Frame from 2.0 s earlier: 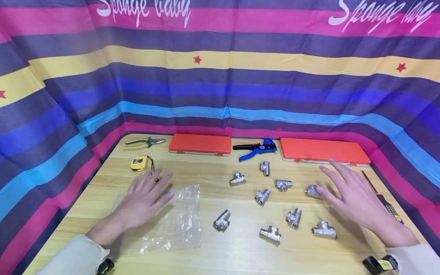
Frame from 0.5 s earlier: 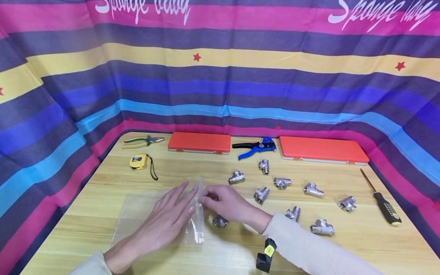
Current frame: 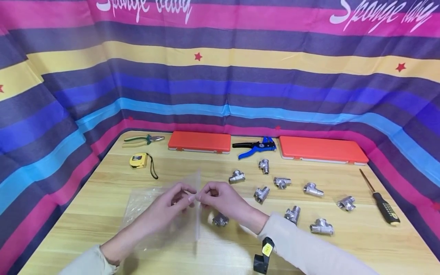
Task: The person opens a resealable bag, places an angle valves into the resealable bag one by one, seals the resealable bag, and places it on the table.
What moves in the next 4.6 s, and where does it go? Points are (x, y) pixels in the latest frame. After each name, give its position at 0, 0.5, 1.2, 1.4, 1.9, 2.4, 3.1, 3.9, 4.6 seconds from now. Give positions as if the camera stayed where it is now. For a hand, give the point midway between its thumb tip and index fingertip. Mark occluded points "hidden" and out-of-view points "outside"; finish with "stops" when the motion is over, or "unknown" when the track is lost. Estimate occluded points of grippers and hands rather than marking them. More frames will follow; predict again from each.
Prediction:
clear resealable plastic bag: (164, 214) (161, 213) (162, 206) (164, 207) (166, 217) (174, 217) (162, 215) (165, 211) (171, 207)
left hand: (193, 197) (191, 199) (191, 204) (186, 203) (190, 201) (178, 196) (182, 195) (167, 184) (171, 214)
right hand: (195, 201) (190, 206) (195, 206) (203, 204) (201, 201) (210, 196) (187, 218) (193, 229) (190, 202)

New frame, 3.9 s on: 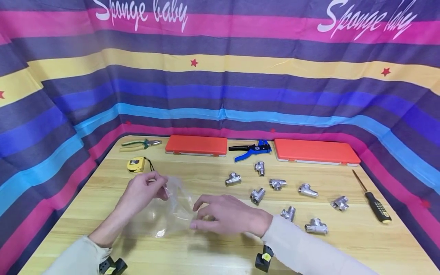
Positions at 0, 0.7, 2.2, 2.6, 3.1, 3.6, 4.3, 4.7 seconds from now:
chrome angle valve: (257, 196) (257, 196) (257, 196) (257, 196) (257, 196) (255, 196) (214, 193) (196, 203)
left hand: (164, 185) (168, 215) (175, 204) (176, 204) (170, 201) stops
right hand: (190, 230) (187, 203) (188, 204) (195, 200) (257, 187) (261, 198) (220, 196) (201, 207)

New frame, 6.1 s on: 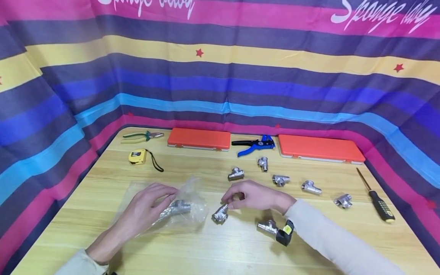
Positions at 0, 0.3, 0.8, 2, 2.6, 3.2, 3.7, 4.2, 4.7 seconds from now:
chrome angle valve: (220, 215) (220, 217) (210, 204) (180, 213) stops
chrome angle valve: (280, 180) (280, 180) (280, 180) (280, 180) (280, 180) (280, 180) (274, 181) (232, 193) (199, 210)
right hand: (223, 207) (225, 214) (215, 205) (225, 189) (265, 174) (287, 181) (280, 182) (239, 194) (204, 209)

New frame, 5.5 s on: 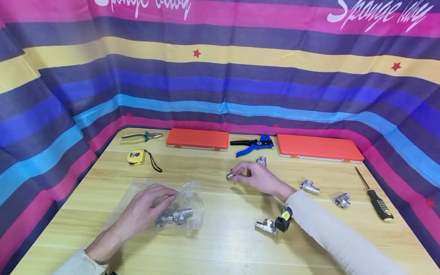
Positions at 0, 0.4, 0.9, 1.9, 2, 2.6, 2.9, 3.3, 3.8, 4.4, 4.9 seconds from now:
chrome angle valve: (232, 175) (234, 174) (227, 178) (184, 203) (183, 204) hidden hidden hidden hidden hidden hidden
chrome angle valve: (261, 160) (261, 160) (261, 160) (261, 160) (261, 160) (261, 160) (261, 162) (262, 166) (229, 184) (187, 206) hidden
right hand: (231, 179) (239, 175) (232, 182) (190, 205) (187, 207) (229, 174) (262, 167) (266, 171) (234, 188) (190, 211) (213, 200)

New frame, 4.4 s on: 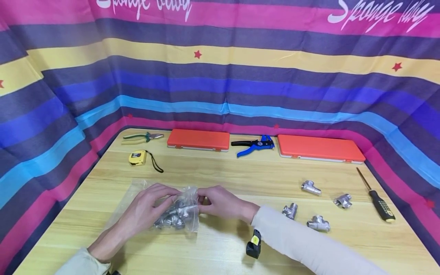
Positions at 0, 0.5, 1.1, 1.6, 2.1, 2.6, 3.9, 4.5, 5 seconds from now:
chrome angle valve: (289, 212) (289, 212) (289, 212) (291, 212) (279, 200) (249, 188) (183, 209) hidden hidden
right hand: (191, 212) (214, 201) (286, 198) (296, 208) (287, 202) (255, 193) (193, 210) (253, 212) (270, 223)

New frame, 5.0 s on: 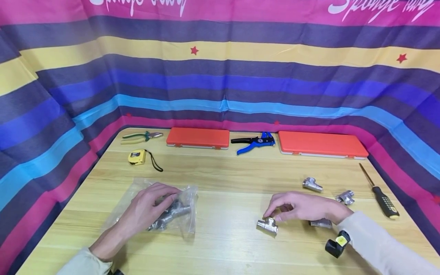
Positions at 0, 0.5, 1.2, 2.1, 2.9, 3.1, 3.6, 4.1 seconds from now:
chrome angle valve: (267, 225) (262, 219) (225, 203) (181, 213) hidden hidden hidden hidden
chrome angle valve: (320, 223) (320, 223) (320, 223) (320, 223) (320, 223) (320, 223) (320, 221) (304, 209)
right hand: (270, 221) (265, 219) (229, 208) (184, 210) (301, 206) (318, 211) (329, 224) (312, 213)

